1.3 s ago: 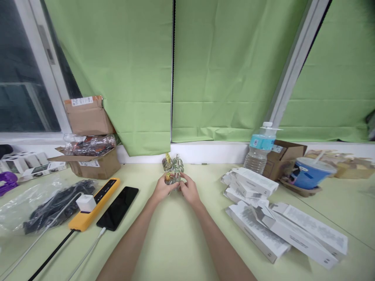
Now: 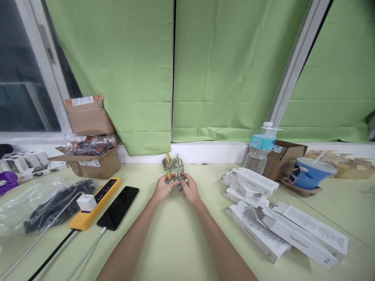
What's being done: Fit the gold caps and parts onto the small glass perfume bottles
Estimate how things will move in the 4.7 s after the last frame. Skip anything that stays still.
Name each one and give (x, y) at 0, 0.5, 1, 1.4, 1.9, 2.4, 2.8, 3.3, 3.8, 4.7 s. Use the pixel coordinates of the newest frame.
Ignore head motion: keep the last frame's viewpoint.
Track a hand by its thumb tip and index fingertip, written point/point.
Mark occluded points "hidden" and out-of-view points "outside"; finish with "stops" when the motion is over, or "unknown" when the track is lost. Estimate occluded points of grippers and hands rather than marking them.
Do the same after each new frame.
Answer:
right hand: (182, 180)/(180, 174) (180, 179)/(182, 176) (177, 182)/(181, 183) (176, 181)/(176, 183) (172, 188)/(175, 181) (176, 184)/(178, 173) (177, 185)/(181, 173) (176, 187)/(178, 174) (177, 188)/(175, 175) (172, 189)/(179, 178)

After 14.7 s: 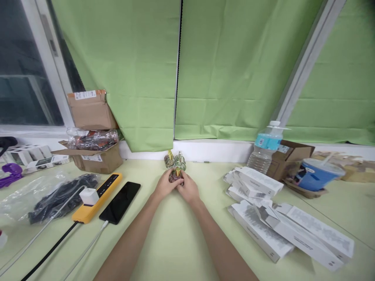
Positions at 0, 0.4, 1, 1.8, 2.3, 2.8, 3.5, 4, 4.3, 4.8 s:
greenish glass perfume bottle with silver top: (181, 179) (181, 177) (179, 169) stops
left hand: (182, 180)/(177, 169) (181, 179)/(176, 169) (173, 176)/(170, 168) (173, 234)/(160, 211) outside outside outside outside outside outside
right hand: (179, 183)/(181, 170) (179, 181)/(183, 168) (176, 176)/(187, 164) (179, 237)/(184, 219) outside outside outside outside outside outside

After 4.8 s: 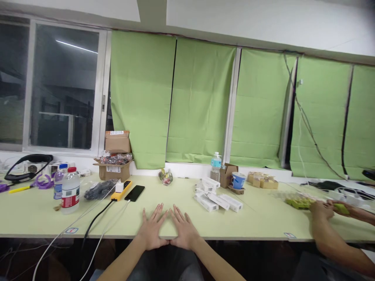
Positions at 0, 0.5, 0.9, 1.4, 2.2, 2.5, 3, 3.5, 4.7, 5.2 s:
pinkish glass perfume bottle with gold top: (166, 180) (166, 180) (166, 180) (166, 180) (166, 180) (166, 180) (166, 180) (166, 180) (162, 189) (160, 189)
greenish glass perfume bottle with silver top: (170, 178) (170, 178) (170, 178) (170, 178) (170, 178) (170, 178) (170, 178) (170, 179) (170, 189) (170, 189)
left hand: (170, 241)/(169, 212) (168, 247)/(168, 214) (163, 249)/(168, 210) (171, 229)/(167, 207) (166, 206)/(158, 201) (165, 203)/(156, 198) (167, 194)/(160, 184) (170, 183)/(164, 174) (166, 189)/(164, 190) (163, 191)/(164, 186)
right hand: (170, 246)/(170, 211) (170, 247)/(169, 213) (173, 245)/(168, 210) (170, 238)/(168, 210) (168, 210)/(176, 202) (173, 204)/(181, 199) (171, 194)/(178, 188) (170, 188)/(171, 176) (166, 193)/(168, 189) (169, 192)/(168, 187)

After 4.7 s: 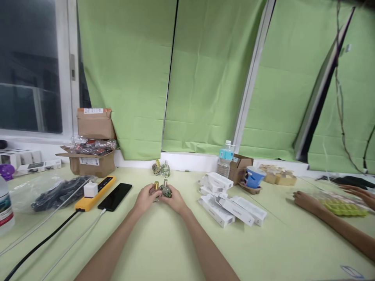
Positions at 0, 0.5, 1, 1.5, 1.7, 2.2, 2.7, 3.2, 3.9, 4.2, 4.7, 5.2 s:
left hand: (160, 193)/(158, 194) (155, 195)/(157, 187) (163, 201)/(163, 186) (163, 201)/(162, 188) (163, 203)/(162, 190) (162, 203)/(162, 192) (162, 203)/(161, 193) (163, 204)/(161, 194) (159, 193)/(158, 190) (161, 195)/(160, 192) (162, 200)/(159, 193) (162, 200)/(159, 193)
right hand: (160, 199)/(163, 191) (164, 196)/(164, 189) (162, 196)/(159, 192) (158, 198)/(161, 188) (157, 199)/(161, 189) (156, 200)/(160, 192) (156, 199)/(161, 194) (157, 198)/(162, 197) (165, 189)/(167, 188) stops

